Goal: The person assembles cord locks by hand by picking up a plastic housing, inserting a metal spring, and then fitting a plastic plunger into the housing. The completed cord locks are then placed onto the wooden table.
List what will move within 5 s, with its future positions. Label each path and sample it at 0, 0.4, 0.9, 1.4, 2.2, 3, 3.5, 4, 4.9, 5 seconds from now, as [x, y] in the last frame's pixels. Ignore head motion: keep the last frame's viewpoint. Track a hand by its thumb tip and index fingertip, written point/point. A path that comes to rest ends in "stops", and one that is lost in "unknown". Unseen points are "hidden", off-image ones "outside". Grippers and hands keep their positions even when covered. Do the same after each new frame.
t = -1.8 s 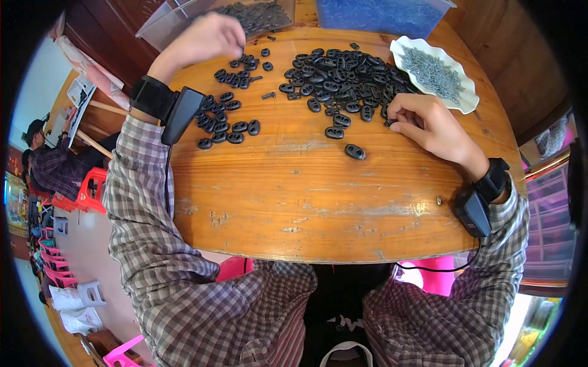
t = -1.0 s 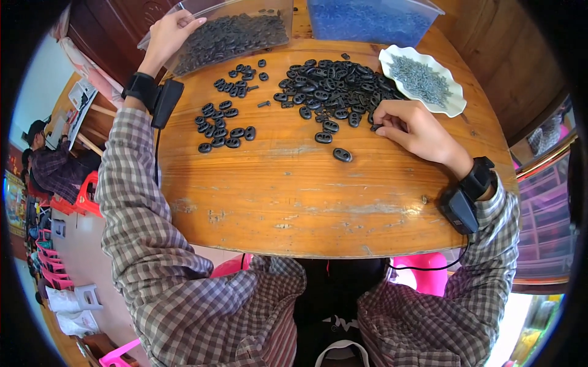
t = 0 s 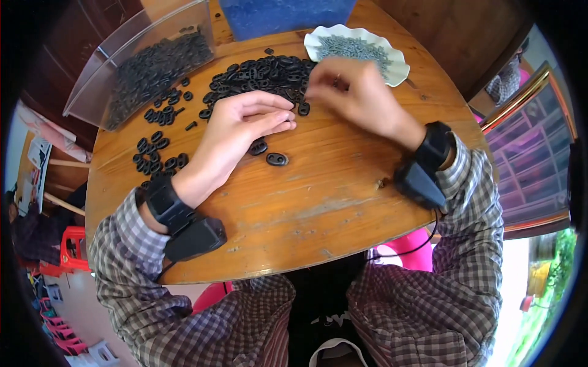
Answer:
black plastic plunger: [294, 104] [281, 100] [263, 95] [297, 107] [300, 126] [291, 108] [303, 120] [300, 116] [310, 90] [309, 91]
small metal spring: hidden hidden hidden [299, 99] hidden [296, 103] [304, 127] hidden hidden hidden
black oval housing: [277, 159] [277, 159] [277, 159] [277, 159] [277, 159] [277, 159] [277, 159] [277, 159] [308, 157] [299, 153]
left hand: [286, 113]/[291, 107] [271, 104]/[279, 86] [258, 94]/[266, 83] [285, 110]/[288, 93] [291, 121]/[291, 100] [284, 115]/[281, 90] [263, 115]/[264, 107] [267, 112]/[271, 96] [297, 151]/[320, 145] [295, 154]/[312, 147]
right hand: [316, 91]/[317, 82] [348, 60]/[344, 54] [337, 60]/[335, 57] [315, 103]/[308, 95] [306, 114]/[311, 122] [301, 115]/[303, 112] [313, 124]/[311, 119] [310, 115]/[305, 105] [315, 96]/[310, 84] [315, 96]/[308, 83]

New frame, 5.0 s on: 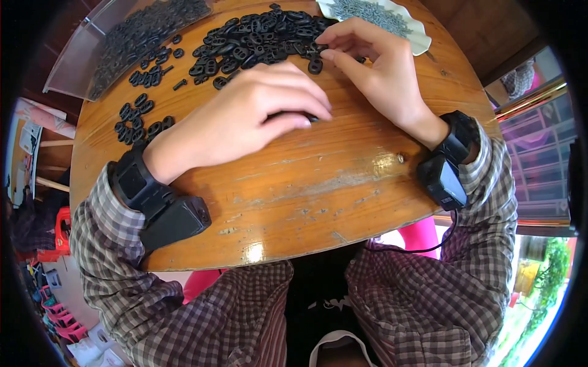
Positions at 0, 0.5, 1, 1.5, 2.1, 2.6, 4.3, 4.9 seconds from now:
black plastic plunger: [322, 48] [315, 54] [313, 57] [312, 64] [312, 66] [311, 71] hidden hidden
small metal spring: hidden [304, 55] [304, 58] [302, 67] [305, 68] hidden hidden hidden
black oval housing: [310, 117] [281, 51] [291, 61] [289, 62] [296, 65] [295, 72] hidden hidden
left hand: [303, 119]/[323, 112] [276, 55]/[285, 37] [281, 65]/[287, 51] [279, 67]/[284, 53] [285, 74]/[288, 61] [289, 79]/[288, 69] unknown
right hand: [329, 54]/[322, 39] [324, 59]/[317, 44] [322, 61]/[316, 48] [323, 66]/[320, 55] [321, 70]/[323, 63] [319, 74]/[321, 67] [316, 60]/[310, 29] [347, 22]/[348, 15]

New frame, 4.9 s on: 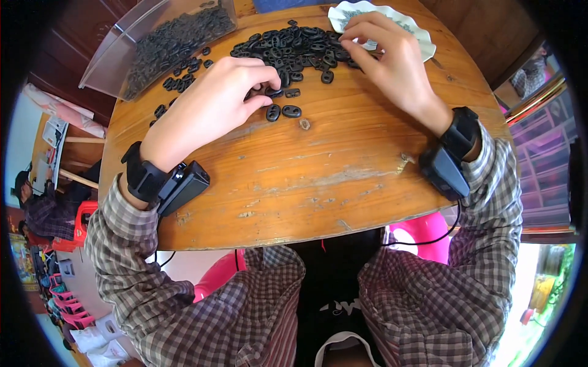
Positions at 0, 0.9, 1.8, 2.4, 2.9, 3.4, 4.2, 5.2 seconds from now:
black plastic plunger: hidden [285, 75] [300, 80] [299, 85] [305, 86] stops
left hand: [274, 96]/[272, 86] [280, 65]/[291, 65] [295, 79]/[300, 64] [295, 83]/[301, 69] [299, 85]/[304, 78] [298, 85]/[304, 79] [298, 83]/[305, 76] [297, 83]/[300, 78]
right hand: [348, 37]/[348, 30] [392, 36]/[392, 33] [388, 37]/[388, 30] [382, 27]/[382, 23] [381, 33]/[378, 27] unknown

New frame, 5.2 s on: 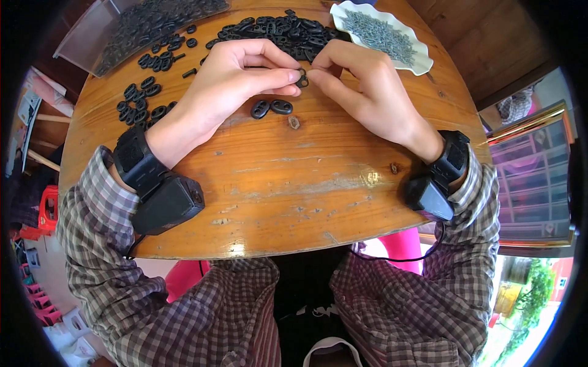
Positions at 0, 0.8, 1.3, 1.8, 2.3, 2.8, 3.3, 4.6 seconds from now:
black plastic plunger: [301, 79] [304, 83] [307, 80] [322, 74] [315, 81] [309, 81] [311, 83] [314, 82]
black oval housing: hidden hidden hidden hidden [256, 67] [291, 69] [296, 70] [283, 79]
left hand: [292, 75]/[296, 69] [298, 78]/[299, 75] [298, 76]/[301, 71] [280, 65]/[283, 60] [264, 78]/[268, 68] [286, 73]/[293, 62] [292, 80]/[297, 69] [294, 89]/[284, 74]

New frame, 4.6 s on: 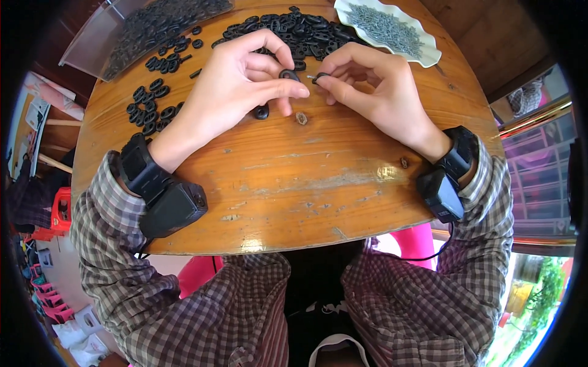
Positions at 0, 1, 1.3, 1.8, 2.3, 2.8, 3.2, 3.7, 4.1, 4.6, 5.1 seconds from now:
black oval housing: [289, 76] [300, 61] [306, 61] [310, 74] [309, 76] [316, 99] hidden hidden hidden hidden hidden
black plastic plunger: [288, 84] [288, 84] [288, 84] [288, 84] [288, 84] [288, 84] [288, 84] [283, 84] [304, 71] [323, 66] [322, 72]
left hand: [300, 86]/[290, 71] [294, 65]/[302, 56] [296, 65]/[303, 55] [300, 74]/[305, 78] [302, 74]/[304, 82] [308, 93]/[311, 101] unknown
right hand: [327, 80]/[326, 72] [326, 80]/[329, 75] [326, 79]/[328, 80] [323, 83]/[328, 89] [316, 86]/[319, 78] [320, 121]/[314, 87] [393, 26]/[393, 14] [388, 35]/[388, 32] [384, 22]/[387, 17] [348, 68]/[351, 62] [342, 70]/[342, 65]

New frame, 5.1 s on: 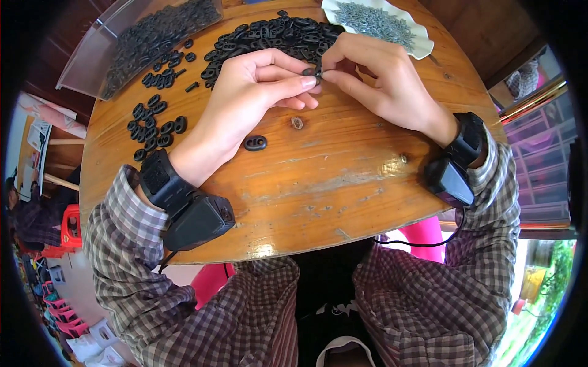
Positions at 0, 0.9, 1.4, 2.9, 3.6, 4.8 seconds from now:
black plastic plunger: [312, 75] [317, 65] [324, 64] [311, 89] hidden hidden
black oval housing: [255, 143] [255, 143] [291, 96] [306, 75] [324, 106] hidden
left hand: [308, 79]/[310, 74] [293, 83]/[291, 67] [289, 108]/[293, 100] [295, 76]/[298, 71] [313, 100]/[310, 70] [262, 96]/[262, 87]
right hand: [333, 71]/[332, 66] [321, 77]/[324, 67] [322, 74]/[320, 65] [322, 88]/[327, 93] [321, 124]/[319, 95] [365, 25]/[367, 18]

